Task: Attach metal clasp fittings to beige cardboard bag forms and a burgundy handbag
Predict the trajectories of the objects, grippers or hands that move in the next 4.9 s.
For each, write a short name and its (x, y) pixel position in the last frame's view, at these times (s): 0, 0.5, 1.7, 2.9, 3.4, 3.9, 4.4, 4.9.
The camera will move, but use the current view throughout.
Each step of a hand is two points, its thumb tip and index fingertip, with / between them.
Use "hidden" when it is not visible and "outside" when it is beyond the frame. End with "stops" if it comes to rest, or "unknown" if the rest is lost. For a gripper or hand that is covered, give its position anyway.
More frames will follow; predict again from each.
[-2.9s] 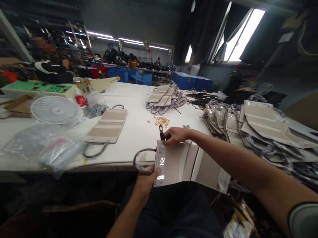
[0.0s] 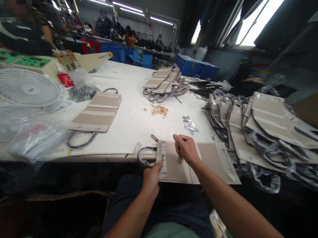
beige bag panel with wrapped handles: (196, 162) (195, 163) (193, 159) (190, 165) (190, 164) (192, 164) (194, 164) (195, 162)
metal hand tool: (180, 155) (167, 144) hidden (168, 138) (165, 141) (166, 141) (171, 136) (175, 137)
left hand: (164, 162)/(164, 162) (151, 161)/(141, 154) (158, 151)/(160, 143) (159, 156)/(159, 143) (159, 157)/(159, 144) (157, 144)/(156, 139) (163, 142)/(159, 146) (162, 143)/(159, 145)
right hand: (172, 137)/(175, 148) (166, 145)/(165, 145) (164, 147)/(164, 146) (167, 142)/(163, 143) (163, 146)/(160, 146) (163, 145)/(163, 144) (165, 139)/(167, 140) (187, 122)/(185, 130)

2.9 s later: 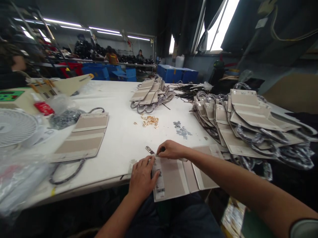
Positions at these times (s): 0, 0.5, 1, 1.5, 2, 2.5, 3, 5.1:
beige bag panel with wrapped handles: (189, 173) (189, 171) (189, 171) (192, 173) (198, 175) (197, 175) (196, 174) (183, 162)
metal hand tool: (162, 149) (160, 153) (161, 152) (165, 146) (169, 147) (158, 142) (164, 141) (180, 156)
left hand: (156, 170)/(155, 157) (157, 171)/(155, 157) (153, 158)/(151, 152) (158, 155)/(155, 159) stops
right hand: (162, 154)/(158, 156) (158, 158)/(156, 159) (159, 158)/(159, 156) (160, 151)/(162, 152) (177, 130)/(177, 138) (154, 135)/(158, 144) (160, 128)/(166, 139) (173, 159)/(171, 147)

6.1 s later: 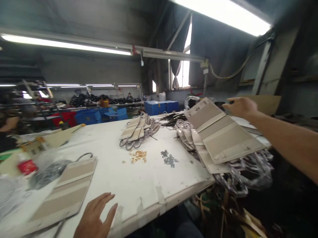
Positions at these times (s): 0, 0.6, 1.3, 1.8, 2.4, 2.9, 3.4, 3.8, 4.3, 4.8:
beige bag panel with wrapped handles: (224, 131) (213, 135) stops
beige bag panel with wrapped handles: (67, 188) (68, 191) (82, 222) outside outside outside (130, 237) outside outside outside
metal hand tool: (231, 102) (162, 190) (164, 185) (148, 202) (162, 226) outside (165, 221) (157, 204) (155, 199) (154, 201)
left hand: (113, 210)/(116, 200) (73, 219)/(74, 215) unknown
right hand: (226, 97)/(229, 105) (155, 196)/(157, 201) (155, 185)/(159, 194) (141, 208)/(141, 203) outside outside outside (153, 204)/(150, 203) (151, 198)/(151, 199) (150, 200)/(153, 202)

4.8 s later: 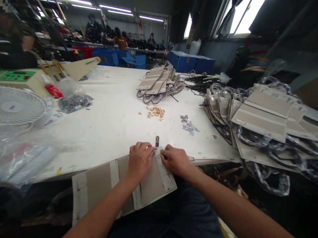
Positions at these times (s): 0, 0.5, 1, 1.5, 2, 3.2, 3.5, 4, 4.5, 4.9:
beige bag panel with wrapped handles: (125, 187) (122, 184) (125, 177) (120, 178) (119, 180) (118, 183) (120, 188) stops
metal hand tool: (165, 157) (165, 158) (164, 158) hidden hidden hidden (180, 135) (160, 148) stops
small silver backing plate: hidden hidden hidden hidden hidden (193, 129) (171, 140) (154, 152) stops
left hand: (154, 153)/(155, 151) (153, 161)/(154, 151) (154, 161)/(156, 152) (154, 162)/(156, 153) stops
right hand: (162, 155)/(163, 156) (162, 156)/(160, 152) (163, 157)/(160, 151) (161, 159)/(160, 154) (194, 135)/(194, 136) (196, 131)/(194, 129) (175, 140)/(172, 140) (159, 153)/(155, 153) stops

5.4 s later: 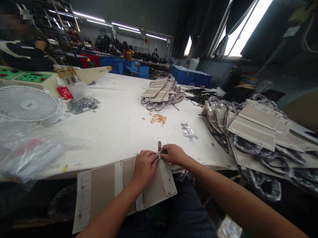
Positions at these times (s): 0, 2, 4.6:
beige bag panel with wrapped handles: (125, 188) (132, 189) (129, 165)
metal hand tool: (164, 151) (160, 144) hidden
left hand: (158, 159)/(160, 157) (158, 154)/(154, 156) (150, 185)/(164, 167)
right hand: (162, 155)/(162, 155) (151, 139)/(159, 150) (188, 123)/(188, 122)

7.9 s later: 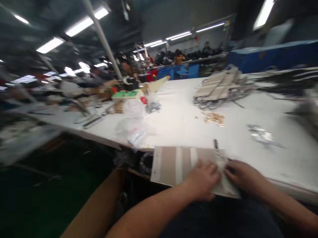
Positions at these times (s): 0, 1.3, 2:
beige bag panel with wrapped handles: (191, 169) (186, 163) (186, 162)
left hand: (216, 196)/(221, 176) (215, 188)/(225, 169) (215, 188)/(227, 169)
right hand: (225, 171)/(226, 174) (227, 163)/(221, 162) (225, 159)/(224, 160)

